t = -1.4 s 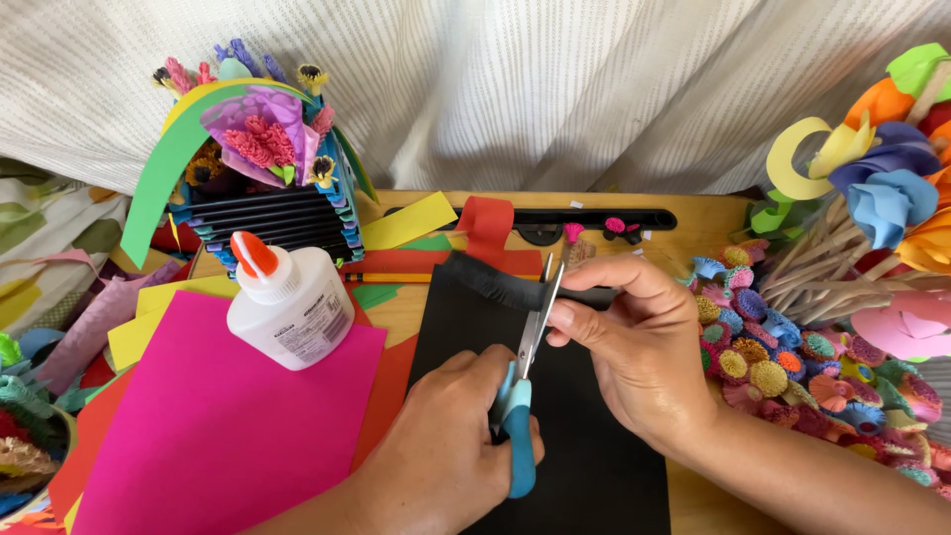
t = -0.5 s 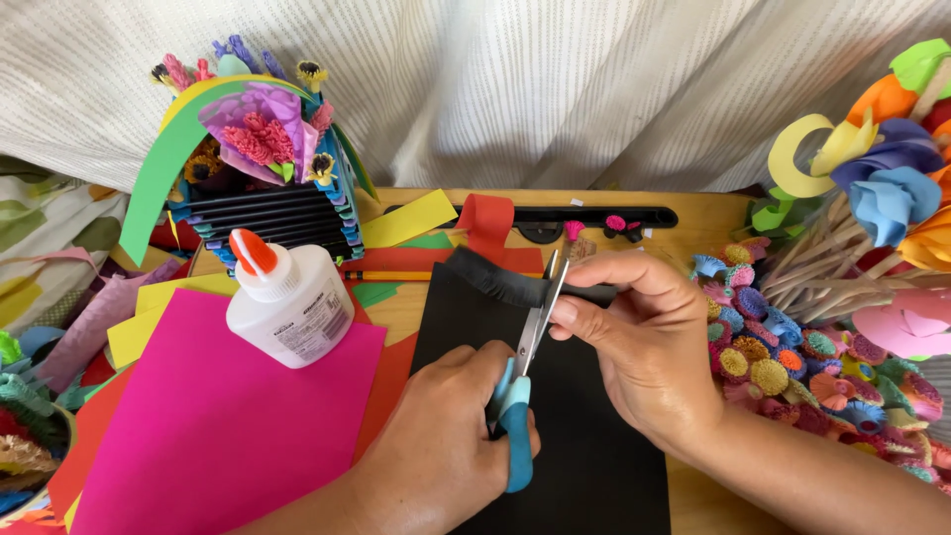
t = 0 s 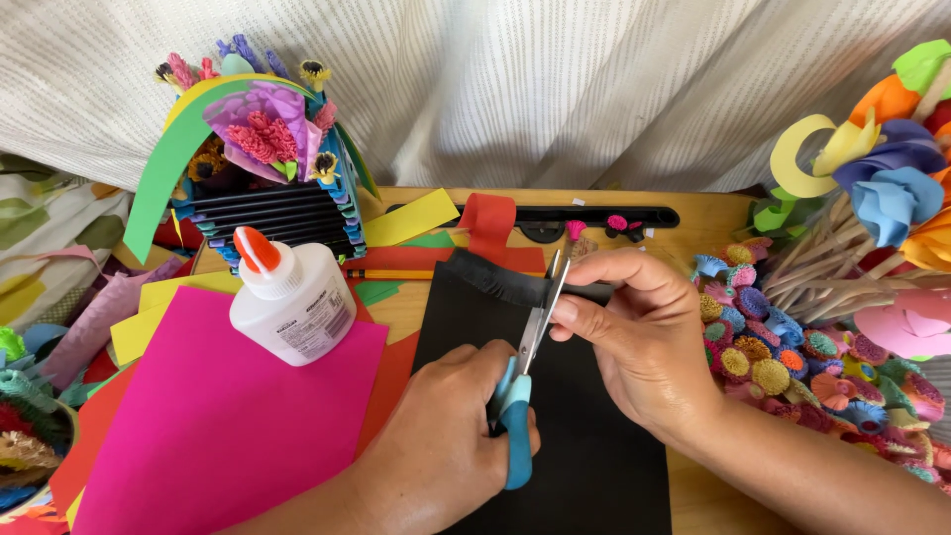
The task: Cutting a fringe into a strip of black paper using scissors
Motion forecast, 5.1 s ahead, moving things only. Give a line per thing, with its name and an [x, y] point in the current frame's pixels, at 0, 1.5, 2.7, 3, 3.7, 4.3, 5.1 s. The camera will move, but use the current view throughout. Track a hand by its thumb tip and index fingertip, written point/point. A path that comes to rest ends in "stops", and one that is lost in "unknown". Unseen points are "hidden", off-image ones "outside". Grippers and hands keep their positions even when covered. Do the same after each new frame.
blue-handled scissors: [520, 374] [491, 445] stops
fringed black paper strip: [526, 288] [514, 317] [509, 306] [510, 337] [516, 329] [515, 325] [502, 311]
left hand: [528, 423]/[506, 415] [495, 323]/[511, 310] [481, 309]/[476, 318] [485, 344]/[480, 348] [489, 324]/[478, 334] [490, 325]/[481, 330] [471, 304]/[460, 319]
right hand: [558, 311]/[570, 283] [535, 312]/[539, 299] [532, 294]/[520, 281] [537, 320]/[524, 308] [566, 317]/[512, 241] [527, 336]/[503, 301] [535, 304]/[523, 289]

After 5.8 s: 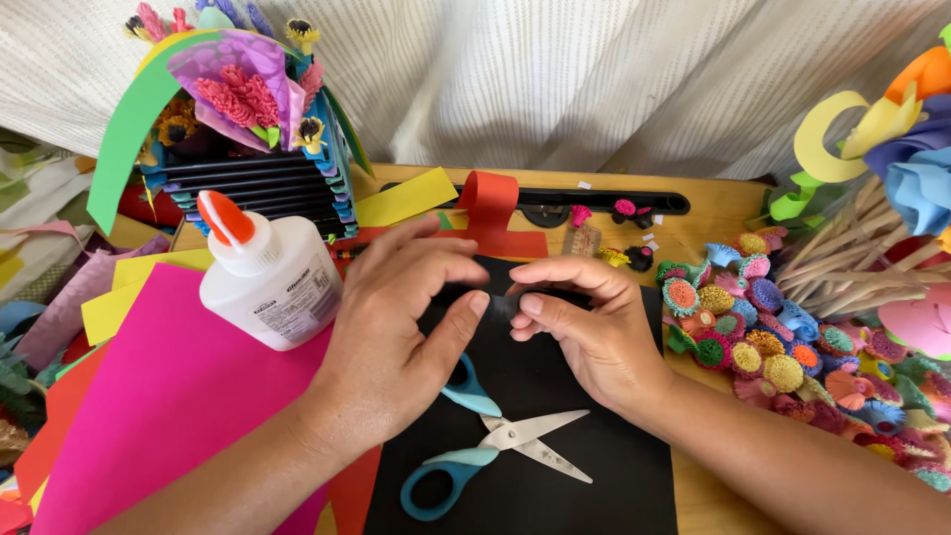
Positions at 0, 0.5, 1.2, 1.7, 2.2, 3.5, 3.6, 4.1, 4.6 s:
blue-handled scissors: [487, 441] [487, 441] [487, 441] [487, 441] [487, 441] [504, 436] [515, 427] [526, 413] [545, 373]
fringed black paper strip: [505, 303] [509, 303] [500, 305] [490, 289] [489, 304] [505, 204] [513, 198] [537, 181] [550, 186]
black paper sheet: [529, 392] [529, 392] [529, 392] [529, 392] [529, 392] [537, 391] [535, 393] [555, 392] [555, 392]
left hand: [478, 297]/[482, 280] [486, 309]/[485, 303] [468, 303]/[476, 309] [450, 285]/[458, 289] [477, 303]/[474, 302] [474, 450]/[466, 444] [472, 476]/[496, 434] [476, 478]/[507, 398] [573, 463]/[555, 379]
right hand: [525, 305]/[517, 275] [531, 300]/[518, 276] [531, 310]/[522, 251] [528, 294]/[522, 251] [512, 316]/[509, 242] [583, 235]/[604, 231] [590, 230]/[610, 227] [622, 200]/[641, 197] [625, 205]/[627, 191]

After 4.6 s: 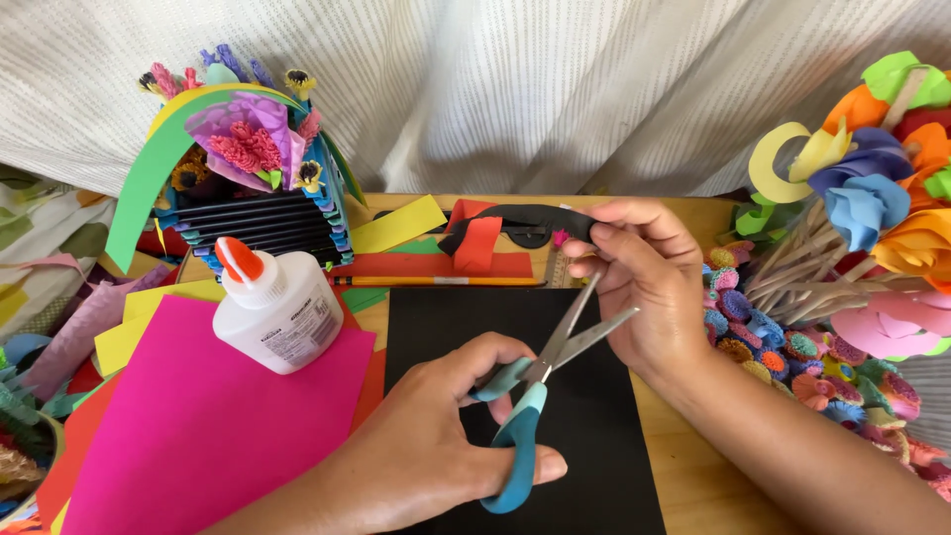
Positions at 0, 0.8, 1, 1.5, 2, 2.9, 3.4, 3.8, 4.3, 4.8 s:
blue-handled scissors: [530, 386] [509, 380] [512, 376] [508, 370] [505, 367] stops
fringed black paper strip: [530, 214] [576, 230] [563, 249] [539, 284] [522, 295] [510, 309] [518, 300] [513, 299] [531, 286] [526, 290]
left hand: [558, 469]/[541, 392] [517, 441]/[508, 366] [521, 441]/[511, 355] [543, 437]/[509, 371] [540, 434]/[513, 359] [523, 431]/[513, 361] [527, 425]/[519, 364] [523, 423]/[505, 352] stops
right hand: [599, 229]/[600, 217] [596, 254]/[613, 226] [580, 275]/[602, 246] [557, 304]/[575, 280] [542, 318]/[566, 297] [533, 325]/[549, 308] [552, 320]/[545, 287] [543, 313]/[539, 307] [552, 308]/[551, 285] [548, 312]/[550, 292]

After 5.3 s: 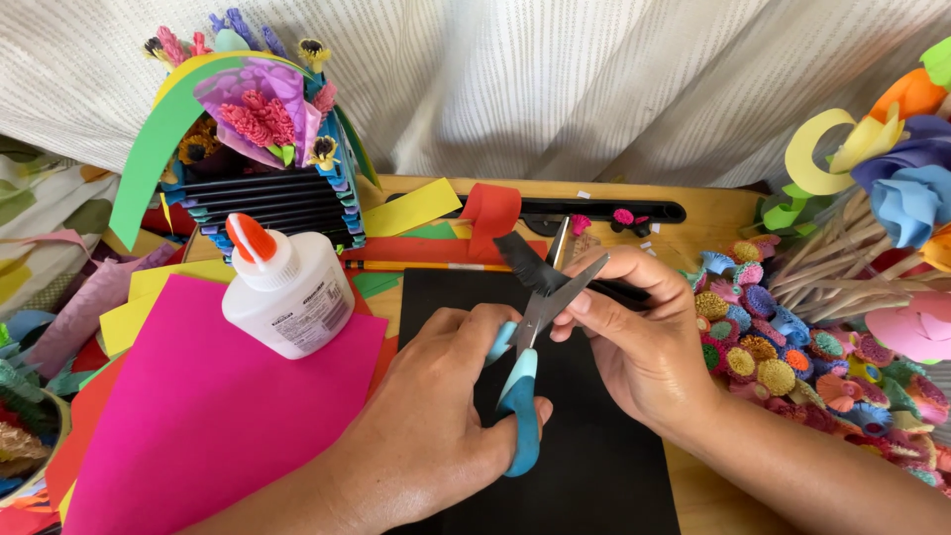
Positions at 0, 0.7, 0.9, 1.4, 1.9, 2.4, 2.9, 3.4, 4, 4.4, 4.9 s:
right hand: [573, 303]/[577, 285] [564, 308]/[569, 296] [565, 309]/[568, 296] [564, 309]/[566, 293] [593, 299]/[585, 275] [580, 295]/[577, 274] [569, 312]/[569, 293] [561, 315]/[566, 302] [561, 314]/[569, 297] [589, 294]/[582, 275] [577, 294]/[573, 283]

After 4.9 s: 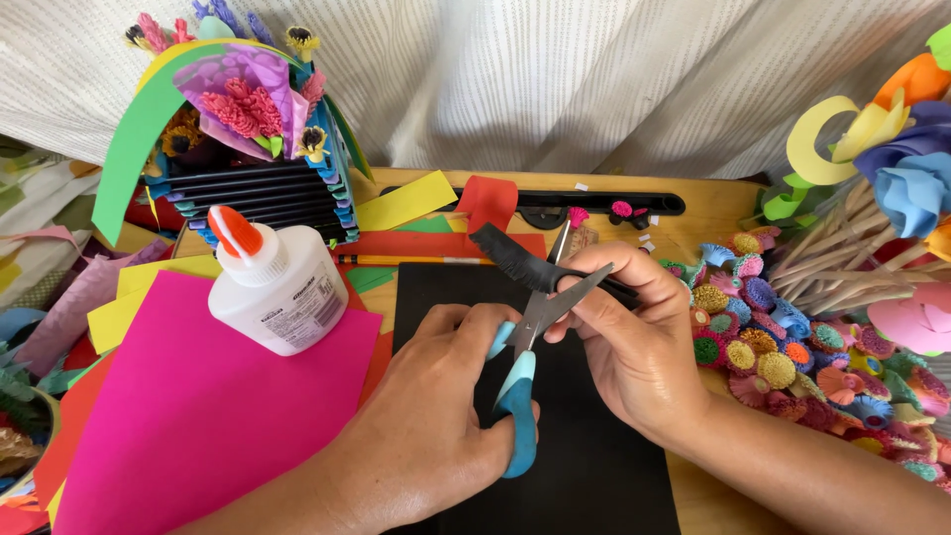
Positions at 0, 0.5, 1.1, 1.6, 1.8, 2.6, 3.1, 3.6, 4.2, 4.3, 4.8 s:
right hand: [573, 288]/[569, 276] [566, 302]/[568, 287] [559, 304]/[564, 300] [555, 306]/[562, 302] [555, 305]/[560, 301] [584, 282]/[580, 271] [573, 291]/[569, 279] [565, 298]/[566, 288] [569, 296]/[568, 282] [569, 296]/[569, 288] [566, 299]/[568, 295]

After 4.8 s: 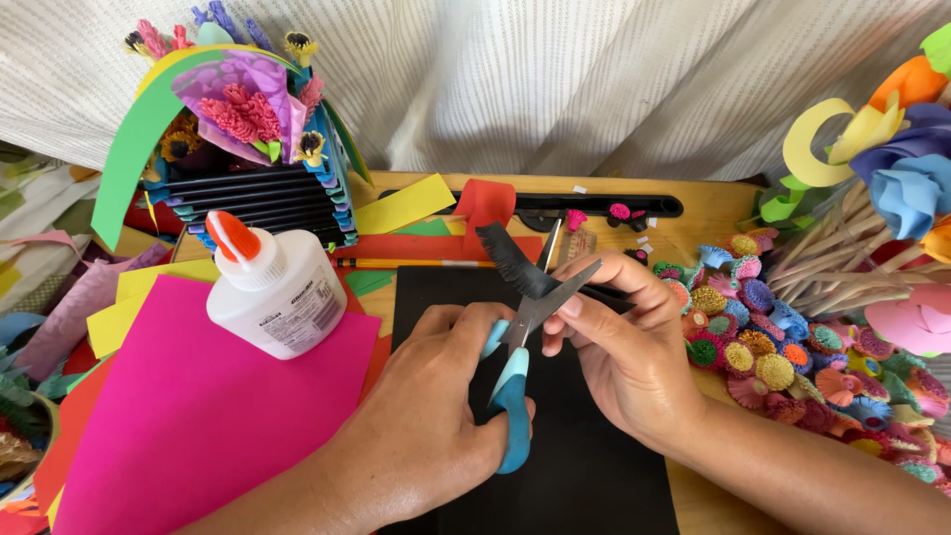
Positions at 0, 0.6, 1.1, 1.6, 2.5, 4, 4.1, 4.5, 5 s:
right hand: [563, 302]/[565, 298] [553, 309]/[554, 306] [552, 311]/[552, 301] [572, 292]/[571, 280] [557, 303]/[560, 294] [570, 293]/[569, 285] [572, 293]/[569, 284] [577, 288]/[578, 273] [561, 301]/[564, 296]

